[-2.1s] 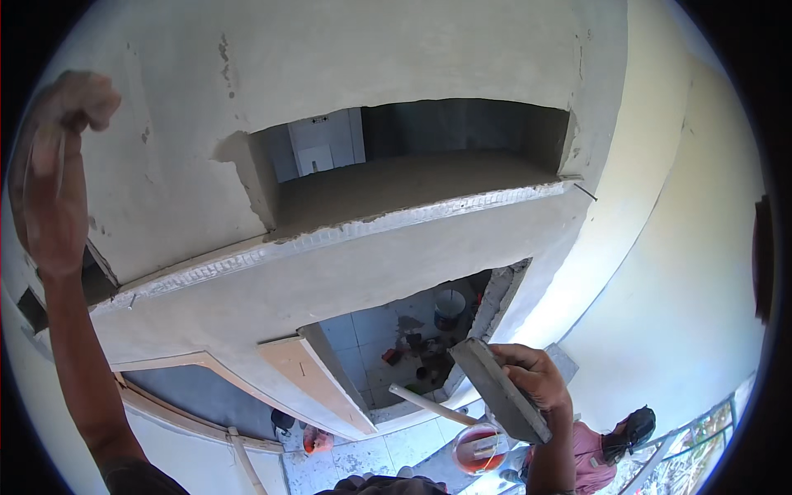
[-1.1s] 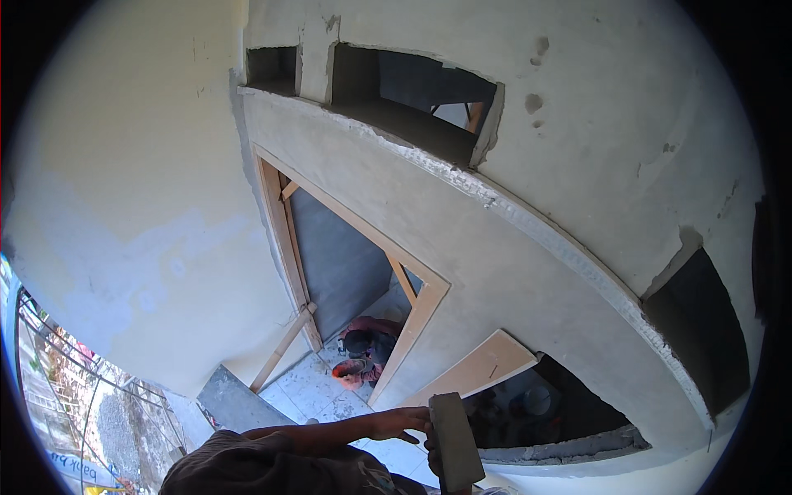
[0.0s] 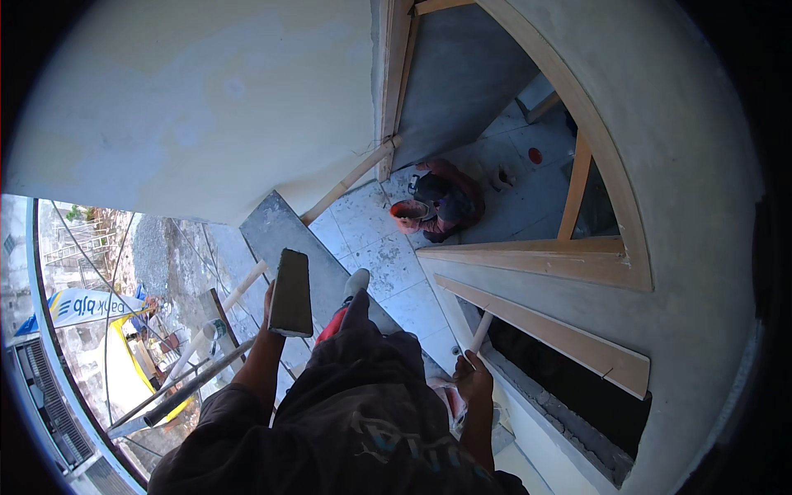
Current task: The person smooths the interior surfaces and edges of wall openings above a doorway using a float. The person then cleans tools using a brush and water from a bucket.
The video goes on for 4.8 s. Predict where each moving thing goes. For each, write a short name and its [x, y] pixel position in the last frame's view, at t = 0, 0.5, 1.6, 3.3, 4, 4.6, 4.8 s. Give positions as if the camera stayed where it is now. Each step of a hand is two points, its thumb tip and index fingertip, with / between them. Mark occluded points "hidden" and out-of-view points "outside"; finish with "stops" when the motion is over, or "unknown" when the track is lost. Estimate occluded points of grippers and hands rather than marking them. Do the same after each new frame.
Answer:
rectangular plastering float: [291, 295] [282, 229] hidden hidden hidden hidden hidden
left hand: [277, 281]/[293, 276] [258, 208]/[283, 204] unknown
right hand: [473, 355]/[468, 353] [441, 339]/[436, 339] [455, 353]/[452, 347] [698, 313]/[694, 306] [689, 334]/[687, 321] [693, 327]/[689, 315] [692, 325]/[689, 313]

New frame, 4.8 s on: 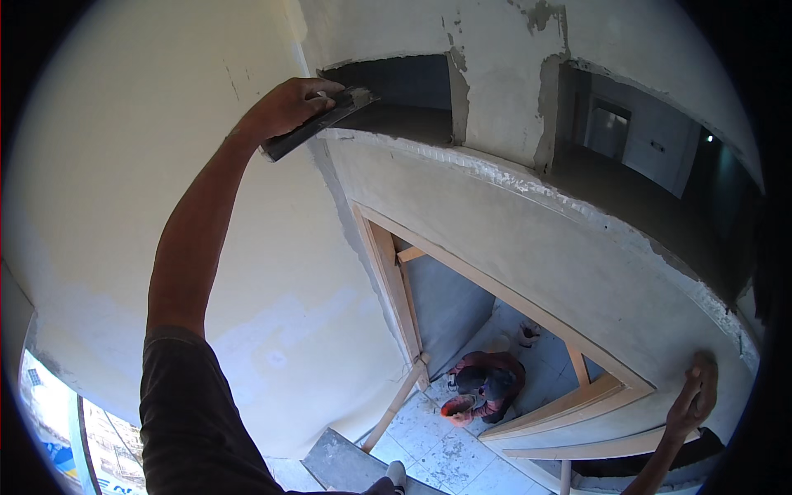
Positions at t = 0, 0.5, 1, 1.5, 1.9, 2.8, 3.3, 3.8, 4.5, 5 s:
rectangular plastering float: [319, 123] [367, 112] [391, 121] [325, 134] [359, 119] [360, 121] [369, 119] [369, 119] [408, 133] [405, 136]
left hand: [333, 100]/[342, 89] [378, 99]/[385, 89] [408, 103]/[415, 92] [337, 114]/[348, 103] [369, 104]/[378, 96] [367, 105]/[378, 96] [382, 104]/[391, 95] [382, 104]/[390, 95] [420, 108]/[434, 100] [418, 112]/[432, 103]

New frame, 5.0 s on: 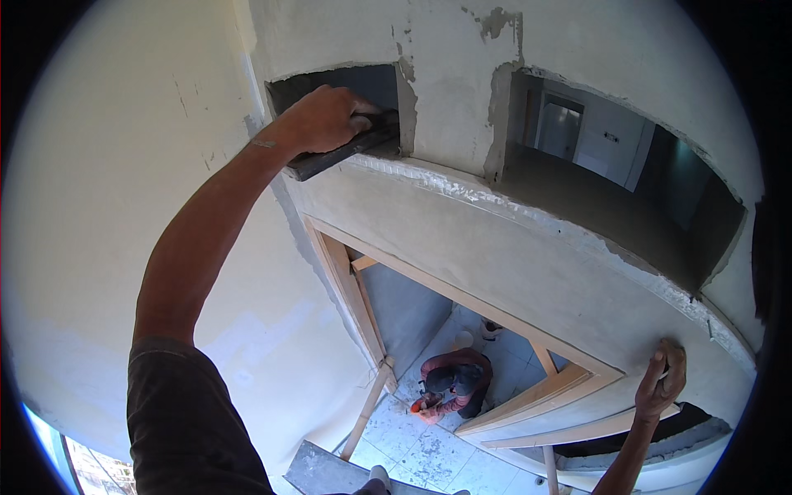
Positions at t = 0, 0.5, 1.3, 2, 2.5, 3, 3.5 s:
rectangular plastering float: [345, 147] [341, 150] [286, 142] [346, 144] [350, 136] [365, 151] [353, 165]
left hand: [358, 121]/[372, 111] [355, 123]/[368, 112] [295, 116]/[306, 100] [354, 115]/[367, 111] [358, 106]/[363, 95] [381, 117]/[378, 110] [369, 127]/[377, 116]

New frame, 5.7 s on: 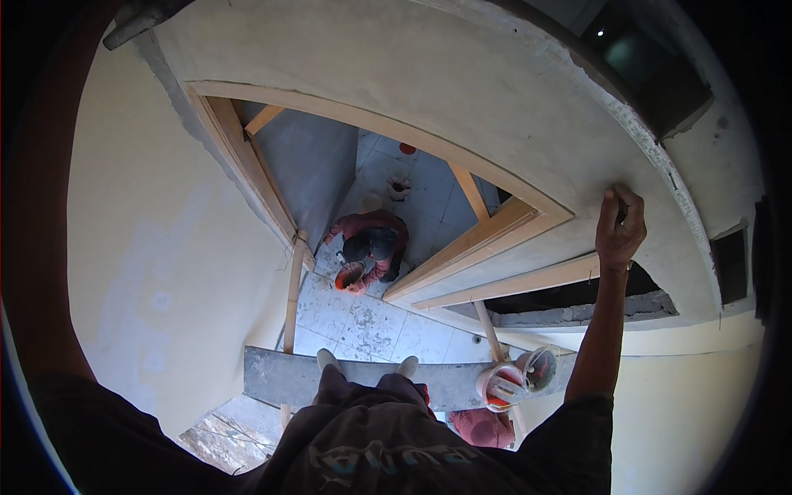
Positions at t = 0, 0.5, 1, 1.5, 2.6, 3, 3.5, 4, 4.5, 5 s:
rectangular plastering float: hidden outside [275, 3] outside [201, 8] [203, 2] [157, 60] [375, 291] [463, 355] [519, 395]
right hand: [612, 192]/[617, 190] [605, 202]/[610, 204] [608, 201]/[612, 205] [610, 202]/[613, 206] [604, 201]/[607, 204] [602, 200]/[605, 202] [605, 200]/[608, 203] [540, 257]/[533, 261] [470, 380]/[458, 364] [521, 406]/[519, 396]

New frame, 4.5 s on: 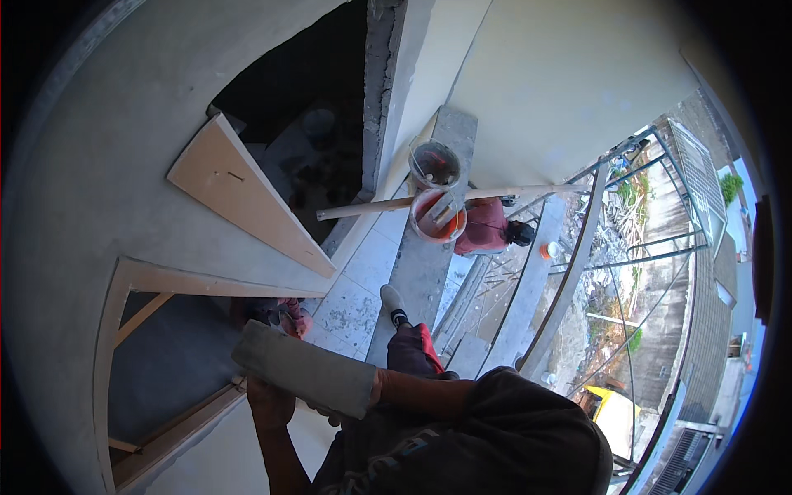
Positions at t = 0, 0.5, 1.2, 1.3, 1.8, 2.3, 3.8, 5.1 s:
rectangular plastering float: [304, 369] [431, 227] [450, 181] [450, 181] [457, 191] [455, 185] [469, 191] [181, 455]
left hand: [270, 369]/[272, 346] [373, 288]/[360, 282] [362, 371]/[358, 378] [363, 372]/[361, 380] [364, 366]/[364, 375] [364, 365]/[365, 373] [357, 364]/[359, 371] unknown
right hand: [341, 364]/[317, 373] [446, 228]/[434, 226] [455, 178]/[456, 176] [454, 178]/[454, 175] [457, 183]/[457, 184] [463, 179]/[459, 181] [473, 196]/[468, 194] [168, 430]/[167, 460]

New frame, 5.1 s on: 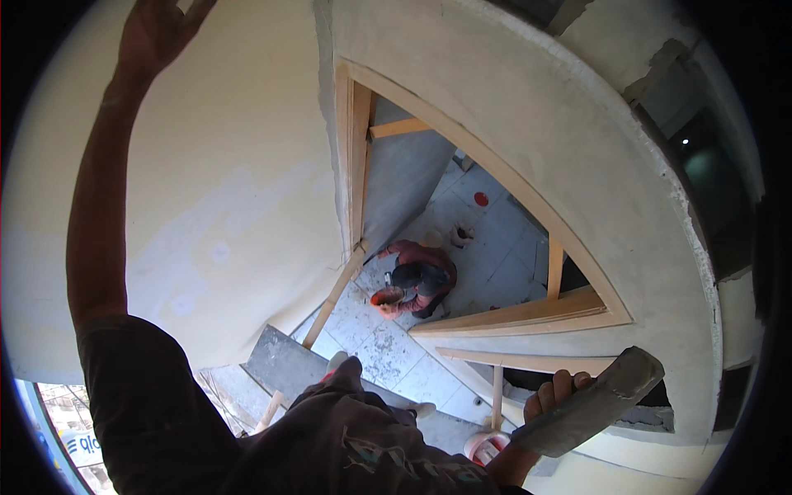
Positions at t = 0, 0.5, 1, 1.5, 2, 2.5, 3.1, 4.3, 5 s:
rectangular plastering float: [590, 403] [572, 367] [578, 368] [520, 24] [500, 7] [474, 8] [527, 16] [502, 15] [563, 41]
right hand: [601, 397]/[586, 382] [595, 355]/[567, 350] [598, 365]/[573, 345] outside/[546, 11] outside outside outside/[534, 4] outside/[517, 1] [536, 5]/[572, 25]

